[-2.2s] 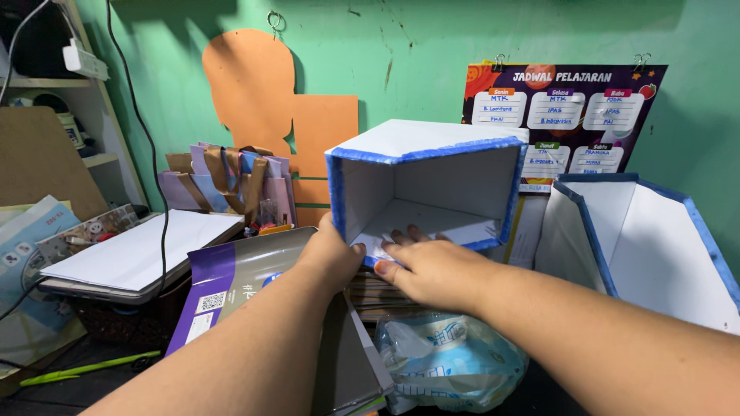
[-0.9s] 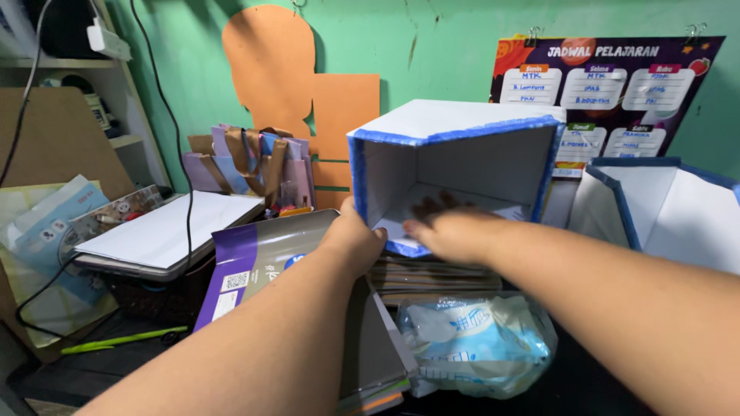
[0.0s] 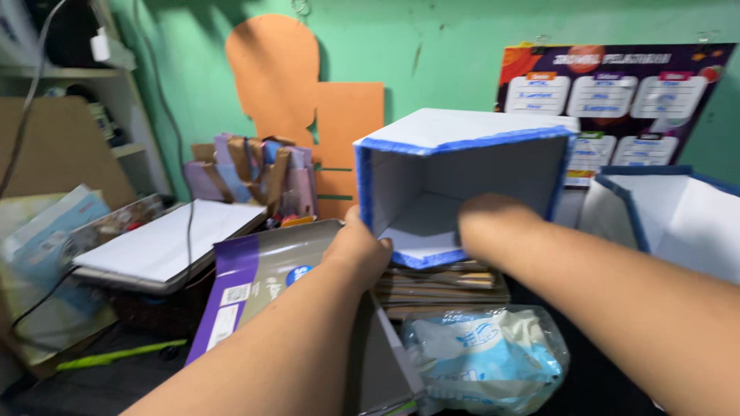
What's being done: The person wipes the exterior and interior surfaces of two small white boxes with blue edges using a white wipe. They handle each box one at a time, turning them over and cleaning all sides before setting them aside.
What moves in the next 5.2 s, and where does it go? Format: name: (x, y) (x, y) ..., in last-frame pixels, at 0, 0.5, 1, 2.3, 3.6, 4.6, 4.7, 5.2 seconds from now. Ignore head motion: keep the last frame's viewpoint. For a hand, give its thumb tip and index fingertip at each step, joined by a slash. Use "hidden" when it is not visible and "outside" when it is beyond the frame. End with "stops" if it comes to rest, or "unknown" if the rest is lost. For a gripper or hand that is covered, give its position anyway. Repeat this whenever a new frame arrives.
white box with bright blue edges: (462, 185) (462, 180) (459, 181) (473, 171) stops
white wipe: hidden (443, 236) (409, 260) (432, 216) hidden hidden hidden hidden
left hand: (389, 240)/(357, 208) (387, 238)/(359, 208) (389, 235)/(363, 202) (387, 216)/(379, 212) (397, 227)/(391, 209) (398, 229)/(389, 218) stops
right hand: (473, 239)/(474, 235) (465, 236)/(440, 225) (439, 252)/(411, 247) (414, 239)/(412, 221) (439, 232)/(441, 215) (416, 234)/(418, 215) (431, 231)/(438, 214) (419, 219)/(429, 217)

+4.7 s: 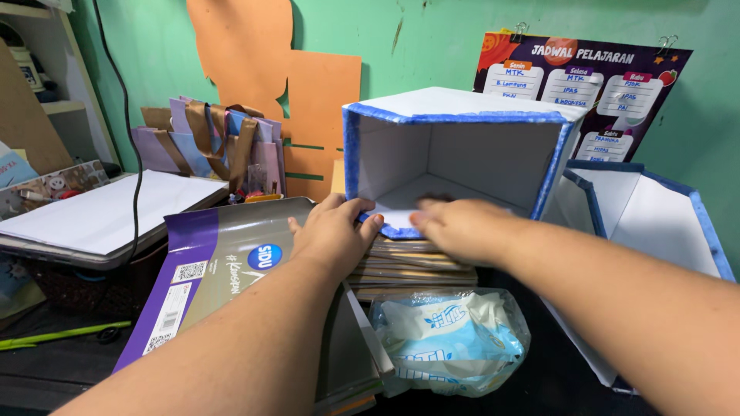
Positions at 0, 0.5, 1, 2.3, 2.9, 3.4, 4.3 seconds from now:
white box with bright blue edges: (460, 162) (459, 163) (464, 159) (457, 165) (426, 164) (422, 145) (216, 195)
white wipe: hidden hidden hidden hidden (572, 180) (488, 203) (327, 248)
left hand: (380, 220)/(371, 210) (379, 220)/(369, 208) (383, 219)/(371, 208) (385, 221)/(370, 211) (358, 201)/(339, 193) (316, 182)/(318, 169) outside
right hand: (414, 223)/(419, 206) (401, 210)/(409, 208) (411, 199)/(419, 186) (435, 230)/(446, 238) (598, 159)/(595, 144) (519, 179)/(527, 182) (295, 231)/(309, 224)

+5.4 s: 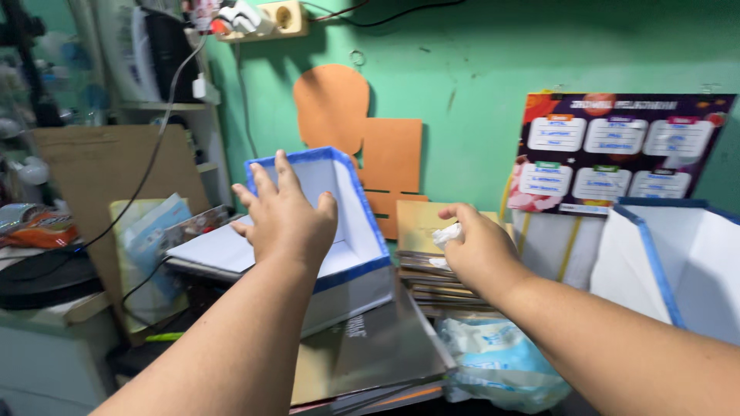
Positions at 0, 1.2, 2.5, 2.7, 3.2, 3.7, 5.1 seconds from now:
white box with bright blue edges: (330, 243) (309, 237) stops
white box with dark blue edges: (676, 277) (731, 304) (719, 302) (718, 305) (722, 300) outside (604, 168)
white wipe: (446, 236) hidden hidden hidden hidden hidden (713, 188)
tan plastic-covered notebook: (434, 226) (434, 226) (470, 230) (480, 233) (485, 232) (497, 231) (517, 257)
left hand: (327, 199)/(276, 155) (524, 276)/(520, 275) (522, 276)/(522, 272) (518, 278)/(517, 274) (520, 281)/(515, 270) (552, 286)/(534, 274) (485, 171)/(502, 178)
right hand: (456, 240)/(448, 216) (664, 346)/(689, 357) (652, 335)/(670, 341) (653, 337)/(670, 343) (657, 320)/(672, 330) (663, 306)/(683, 324) outside

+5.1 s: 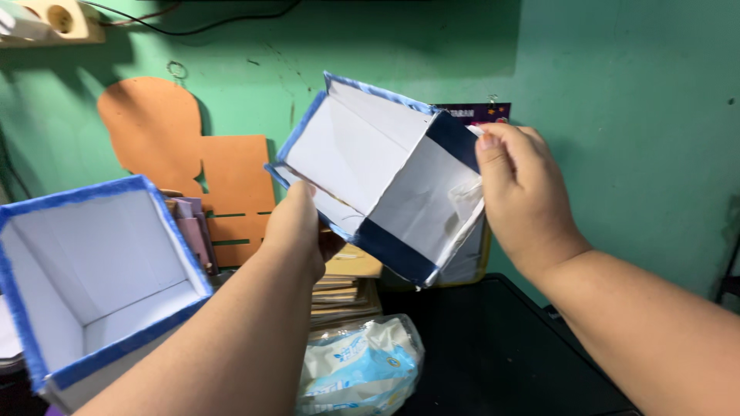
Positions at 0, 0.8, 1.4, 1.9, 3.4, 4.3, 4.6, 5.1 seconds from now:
white box with dark blue edges: (379, 179) (323, 205) (313, 176) (319, 171) (315, 195) (275, 172) stops
white wipe: (472, 185) (402, 246) (378, 213) (347, 176) hidden (323, 152) (331, 140) (331, 143)
left hand: (312, 187)/(332, 191) (279, 211)/(240, 199) (318, 200)/(291, 202) (296, 185)/(298, 201) (297, 224)/(296, 232) (267, 193)/(291, 210) stops
right hand: (485, 141)/(481, 132) (398, 235)/(405, 218) (366, 208)/(381, 175) (331, 248)/(333, 183) (343, 280)/(339, 218) (303, 225)/(306, 159) (307, 215)/(312, 149) (308, 217)/(317, 149)

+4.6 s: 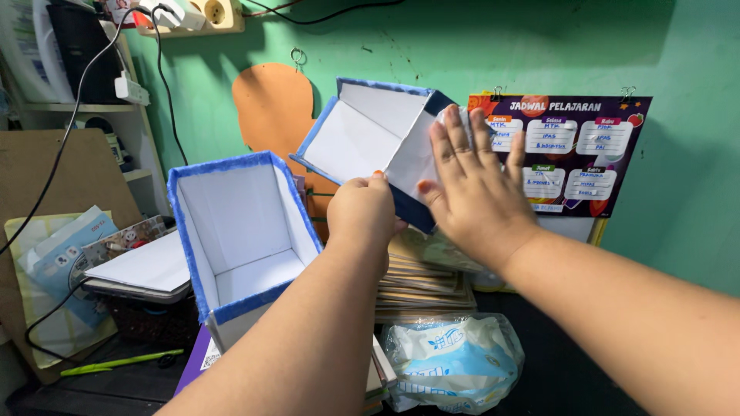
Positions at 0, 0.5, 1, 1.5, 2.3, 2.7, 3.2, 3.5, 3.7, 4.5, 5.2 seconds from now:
white box with dark blue edges: (387, 150) (392, 151) (393, 146) (391, 146) (407, 143) (410, 139) (412, 149) (404, 149) (410, 145) (415, 148) (409, 153)
white wipe: (453, 121) (453, 125) hidden hidden hidden hidden hidden hidden (425, 169) (446, 163) (466, 158)
left hand: (379, 171)/(394, 191) (381, 171)/(395, 192) (379, 171)/(393, 194) (380, 171)/(391, 190) (392, 173)/(398, 200) (396, 174)/(397, 197) (393, 177)/(399, 198) (392, 172)/(397, 192) (390, 168)/(398, 189) (394, 175)/(398, 197) (390, 175)/(396, 196)
right hand: (417, 194)/(432, 129) (419, 197)/(437, 130) (407, 218)/(421, 152) (407, 227)/(418, 161) (414, 229)/(428, 163) (416, 233)/(432, 165) (416, 250)/(418, 182) (427, 212)/(444, 143) (420, 243)/(422, 175) (414, 241)/(422, 174) (433, 227)/(445, 160)

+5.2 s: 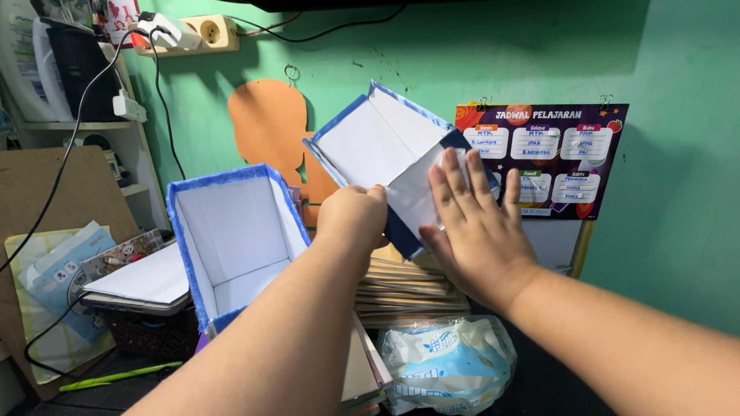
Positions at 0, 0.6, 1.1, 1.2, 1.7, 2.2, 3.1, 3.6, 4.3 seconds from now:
white box with dark blue edges: (395, 164) (400, 166) (407, 171) (409, 171) (439, 173) (438, 160) (434, 162) (435, 163) (435, 190)
white wipe: (449, 168) (446, 169) (456, 173) (460, 181) (447, 170) (434, 159) hidden hidden (515, 242)
left hand: (378, 186)/(385, 206) (380, 185)/(384, 203) (380, 185)/(384, 203) (383, 185)/(384, 202) (406, 166)/(396, 180) (418, 250)/(389, 122) (404, 243)/(379, 139) (414, 239)/(383, 137) (453, 288)/(453, 210)
right hand: (420, 234)/(429, 170) (413, 235)/(423, 171) (435, 239)/(443, 178) (440, 245)/(449, 185) (412, 268)/(422, 182) (432, 225)/(415, 173) (405, 225)/(415, 161) (411, 223)/(419, 160) (517, 219)/(499, 212)

